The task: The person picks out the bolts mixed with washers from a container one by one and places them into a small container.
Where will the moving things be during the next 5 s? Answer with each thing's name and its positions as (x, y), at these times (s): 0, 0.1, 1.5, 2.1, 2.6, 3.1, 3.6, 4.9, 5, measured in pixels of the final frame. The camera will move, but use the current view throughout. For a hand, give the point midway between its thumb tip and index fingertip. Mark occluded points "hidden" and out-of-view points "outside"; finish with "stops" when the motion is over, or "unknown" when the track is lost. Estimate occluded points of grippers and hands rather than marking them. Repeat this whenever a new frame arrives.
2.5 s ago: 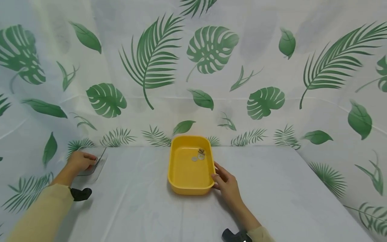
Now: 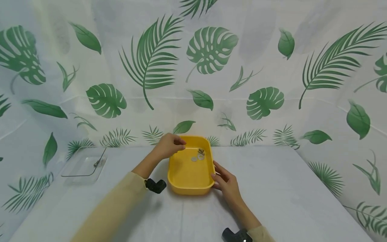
left hand: (191, 146) (196, 146) (208, 153) (208, 153) (209, 154) (209, 155) (206, 153) (208, 147) (207, 147)

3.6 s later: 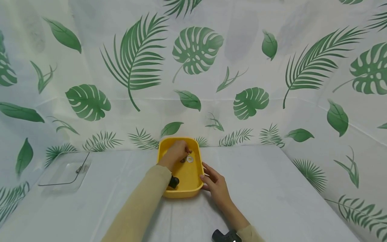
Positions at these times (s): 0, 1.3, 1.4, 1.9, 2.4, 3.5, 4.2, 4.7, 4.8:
small metal bolt: (189, 153) (189, 147) (189, 147) (181, 147) (164, 148) (115, 155) (87, 154) (76, 161) (77, 161)
left hand: (195, 154) (196, 148) (196, 148) (189, 147) (173, 149) (125, 156) (98, 156) (85, 162) (85, 162)

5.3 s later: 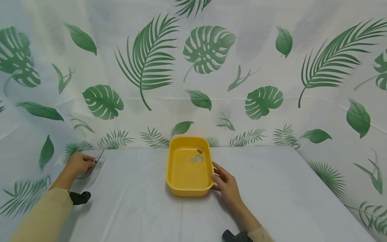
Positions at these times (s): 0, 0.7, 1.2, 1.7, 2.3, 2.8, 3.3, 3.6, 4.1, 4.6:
small metal bolt: (96, 161) hidden hidden hidden (93, 175) stops
left hand: (101, 161) (101, 162) (112, 144) (145, 139) (185, 139) (200, 143) (208, 150) (209, 154) stops

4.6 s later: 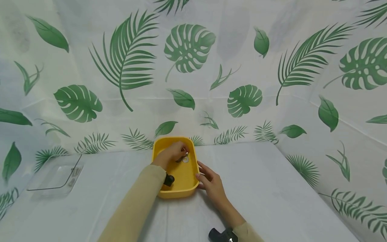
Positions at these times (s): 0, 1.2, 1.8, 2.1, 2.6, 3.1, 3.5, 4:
small metal bolt: (186, 153) (182, 147) (159, 149) (141, 150) (93, 155) (65, 159) (64, 166) (67, 169)
left hand: (193, 154) (189, 147) (167, 150) (149, 150) (105, 153) (77, 157) (74, 165) (74, 169)

